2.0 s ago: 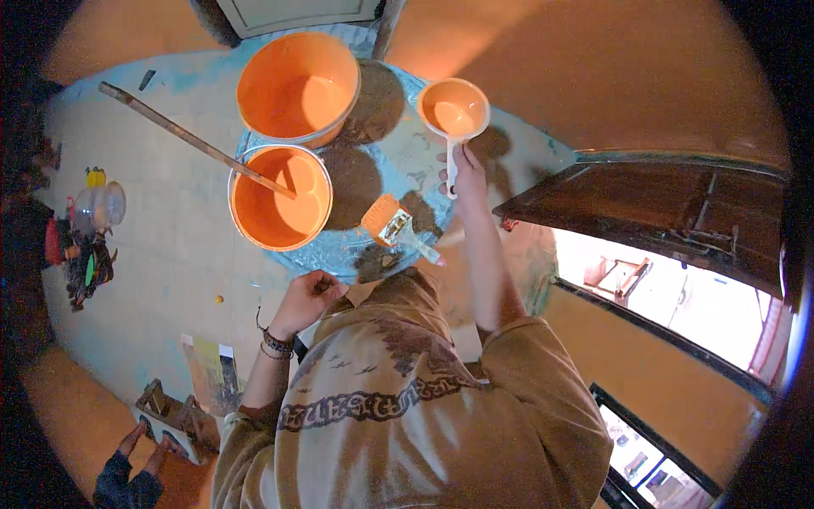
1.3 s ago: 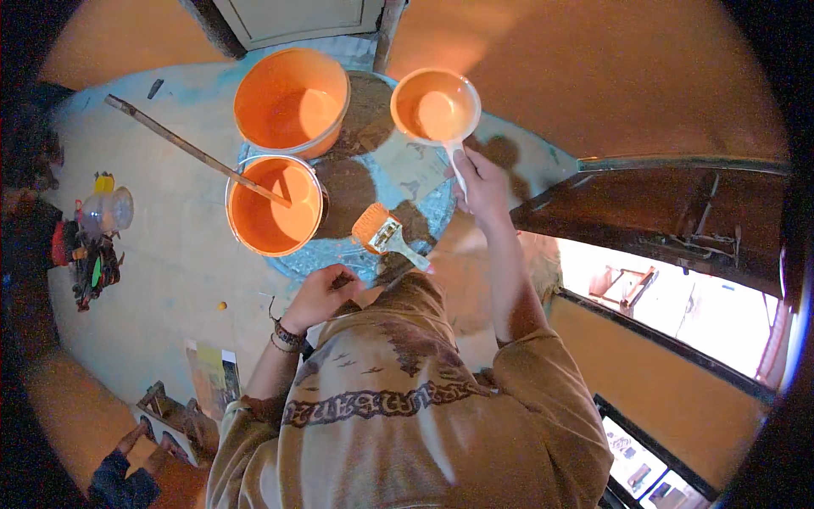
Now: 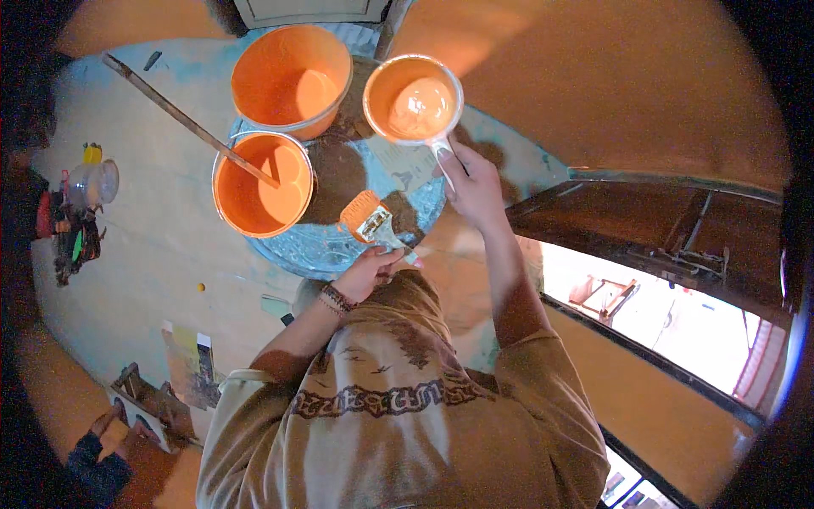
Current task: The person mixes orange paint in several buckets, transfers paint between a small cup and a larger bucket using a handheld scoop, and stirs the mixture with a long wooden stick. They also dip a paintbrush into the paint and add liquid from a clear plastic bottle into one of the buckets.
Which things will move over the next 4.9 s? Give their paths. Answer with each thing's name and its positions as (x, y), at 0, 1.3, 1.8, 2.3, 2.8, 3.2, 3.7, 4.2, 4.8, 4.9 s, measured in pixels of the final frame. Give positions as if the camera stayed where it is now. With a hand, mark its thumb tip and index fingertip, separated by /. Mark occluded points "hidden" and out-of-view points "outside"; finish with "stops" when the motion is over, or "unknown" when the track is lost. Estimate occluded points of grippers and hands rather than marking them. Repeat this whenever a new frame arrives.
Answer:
plastic scoop with white handle: (415, 104) (401, 154) (410, 195) (411, 199) (409, 200) (404, 203) (403, 203) (401, 202) (430, 190) (436, 186)
wide paintbrush: (375, 225) (355, 249) (340, 266) (339, 269) (342, 274) (345, 277) (347, 275) (348, 271) (353, 254) (353, 246)
left hand: (403, 251)/(401, 254) (381, 270)/(387, 274) (364, 289)/(372, 279) (365, 292)/(372, 286) (367, 296)/(372, 291) (372, 300)/(375, 299) (373, 296)/(377, 297) (375, 294)/(378, 290) (376, 278)/(380, 279) (373, 270)/(378, 275)
right hand: (446, 152)/(440, 145) (436, 197)/(433, 180) (429, 241)/(435, 227) (429, 248)/(433, 230) (426, 255)/(430, 240) (419, 259)/(425, 246) (419, 262)/(424, 249) (418, 260)/(421, 245) (444, 232)/(438, 230) (457, 228)/(446, 233)

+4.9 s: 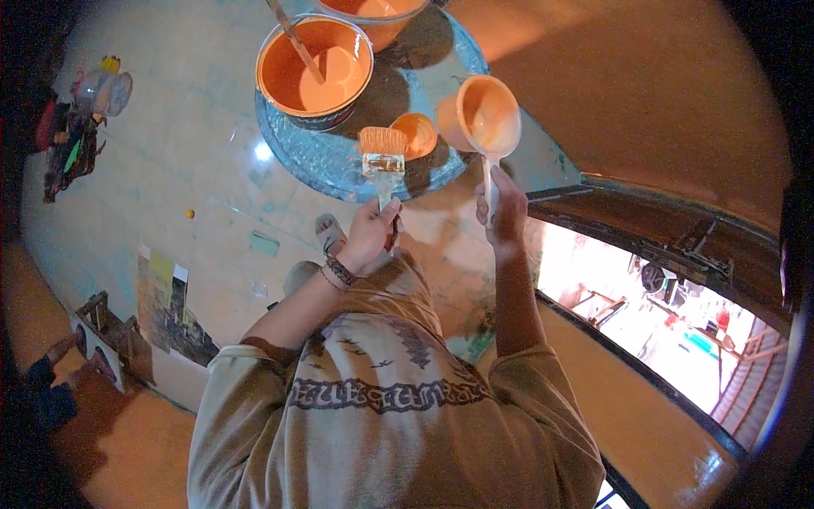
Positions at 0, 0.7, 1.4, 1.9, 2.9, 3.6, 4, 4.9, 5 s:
plastic scoop with white handle: (482, 122) (496, 110) (487, 77) (476, 85) (460, 84) outside (156, 52) (178, 64) (189, 62)
wide paintbrush: (383, 164) (423, 75) (258, 84) (254, 90) (278, 133) stops
large orange plastic bucket: (375, 13) (375, 13) (375, 13) (375, 13) (375, 13) (375, 13) outside outside (467, 8)
left hand: (396, 198)/(399, 206) (412, 115)/(410, 133) (273, 124)/(278, 137) (273, 122)/(287, 147) (302, 209)/(309, 226) (329, 41)/(339, 43) (160, 111)/(183, 103) (170, 134)/(192, 121) (182, 134)/(204, 121)
right hand: (496, 168)/(482, 173) (503, 149)/(499, 147) (501, 114)/(492, 115) (487, 122)/(485, 135) (466, 119)/(463, 122) (423, 61)/(414, 61) (399, 21)/(393, 29) (517, 16)/(521, 16) (539, 34)/(545, 34)

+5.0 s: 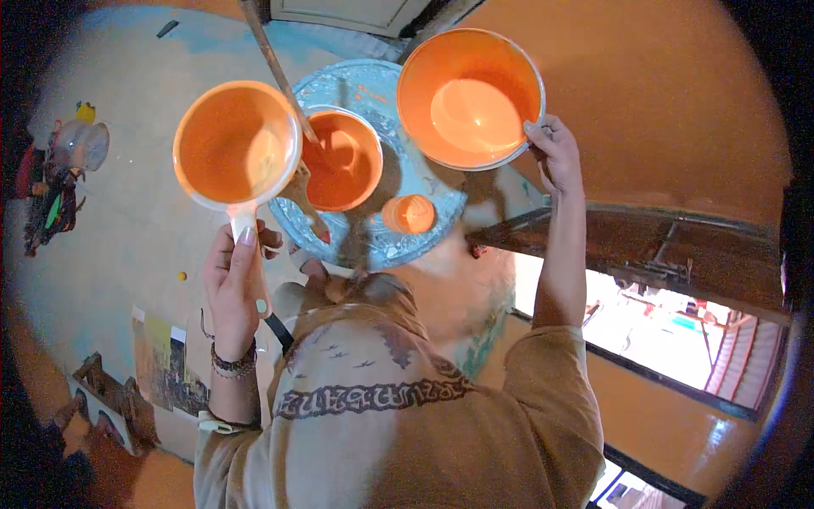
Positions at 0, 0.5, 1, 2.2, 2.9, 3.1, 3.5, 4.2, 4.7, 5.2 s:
plastic scoop with white handle: (238, 155) (284, 193) (270, 195) (244, 189) (258, 179) (262, 178) (265, 177) (276, 176) stops
large orange plastic bucket: (471, 99) (511, 176) (496, 212) (486, 223) (498, 222) stops
left hand: (247, 232)/(260, 216) (295, 271)/(305, 248) (276, 266)/(290, 251) (246, 256)/(262, 242) (256, 247)/(271, 236) (259, 246)/(274, 235) (262, 246)/(276, 233) (270, 243)/(285, 231) (270, 242)/(287, 233) (275, 240)/(289, 225)
right hand: (527, 121)/(529, 116) (541, 193)/(550, 188) (513, 228)/(526, 231) (492, 245)/(510, 244) (498, 245)/(518, 245) stops

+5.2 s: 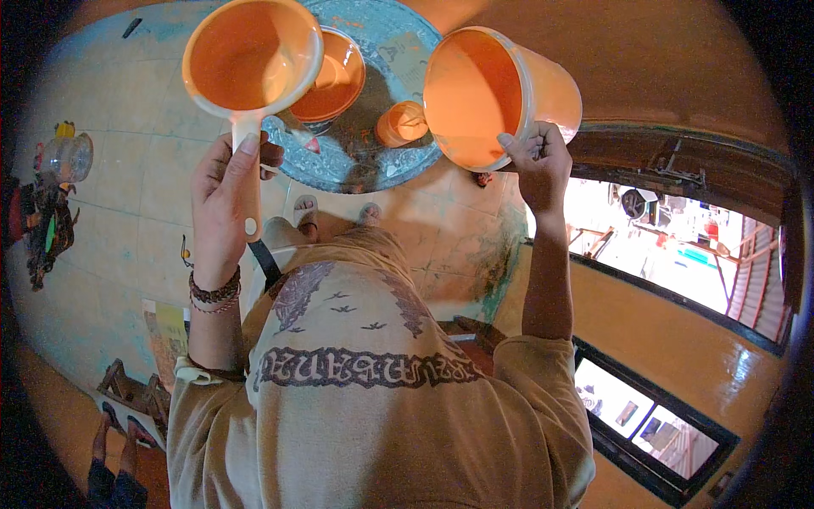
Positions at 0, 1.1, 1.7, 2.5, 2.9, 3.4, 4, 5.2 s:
plastic scoop with white handle: (252, 71) (242, 81) (247, 77) (244, 90) (243, 97) (244, 108) (252, 111) (265, 101)
large orange plastic bucket: (499, 98) (501, 97) (519, 96) (545, 104) (549, 107) (560, 114) (565, 112) (562, 102)
left hand: (250, 135)/(267, 126) (239, 150)/(260, 141) (245, 150)/(266, 140) (245, 170)/(266, 153) (244, 179)/(268, 160) (249, 188)/(273, 170) (259, 193)/(280, 172) (268, 183)/(289, 176)
right hand: (502, 136)/(524, 133) (490, 145)/(518, 139) (496, 154)/(525, 154) (510, 178)/(544, 177) (511, 184)/(542, 182) (513, 196)/(546, 194) (517, 193)/(548, 194) (512, 186)/(546, 185)

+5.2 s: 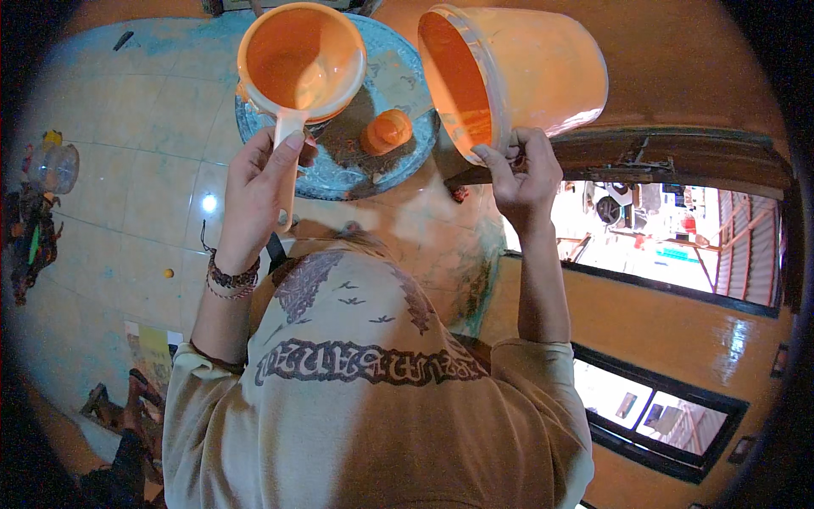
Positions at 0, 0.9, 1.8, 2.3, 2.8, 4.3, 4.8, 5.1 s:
plastic scoop with white handle: (300, 73) (302, 70) (325, 78) (335, 76) (334, 85) (397, 83) outside (349, 4)
large orange plastic bucket: (511, 79) (465, 120) (459, 130) (462, 131) (461, 129) (487, 102) (452, 53) (398, 47)
left hand: (296, 131)/(308, 136) (299, 121)/(310, 129) (324, 132)/(329, 133) (338, 129)/(340, 129) (341, 134)/(341, 140) (400, 124)/(392, 120) (356, 26)/(360, 34) (355, 59)/(358, 54)
right hand: (482, 146)/(508, 142) (483, 131)/(496, 138) (497, 129)/(499, 135) (512, 127)/(507, 132) (513, 134)/(505, 131) (529, 121)/(527, 125) (490, 80)/(488, 78) (438, 64)/(435, 61)

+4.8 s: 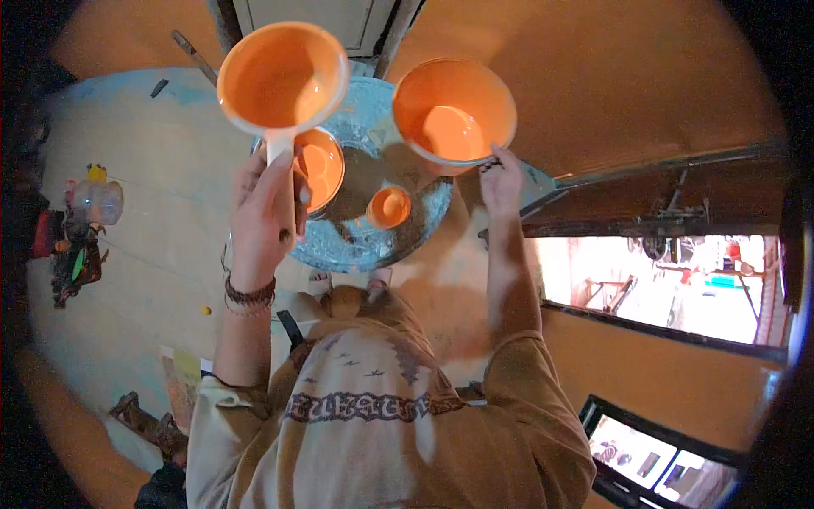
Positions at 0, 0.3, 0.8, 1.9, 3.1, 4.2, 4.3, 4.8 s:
plastic scoop with white handle: (282, 89) (284, 110) (372, 110) (404, 108) (385, 127) stops
large orange plastic bucket: (454, 115) (403, 106) (404, 107) (388, 114) stops
long wooden stirring stick: (206, 70) (206, 70) (206, 70) (206, 70) (206, 70) (302, 129) (332, 84) (368, 112)
left hand: (284, 150)/(297, 151) (303, 176)/(313, 162) (387, 144)/(395, 142) (428, 125)/(439, 139) (273, 238)/(278, 245) (267, 264)/(270, 265) (286, 265)/(287, 268) (352, 276)/(343, 274)
right hand: (499, 143)/(496, 140) (444, 124)/(442, 120) (428, 135)/(421, 131) (447, 137)/(436, 150) (411, 134)/(418, 129) (302, 99)/(317, 94) (348, 92)/(360, 93) (404, 91)/(404, 90)

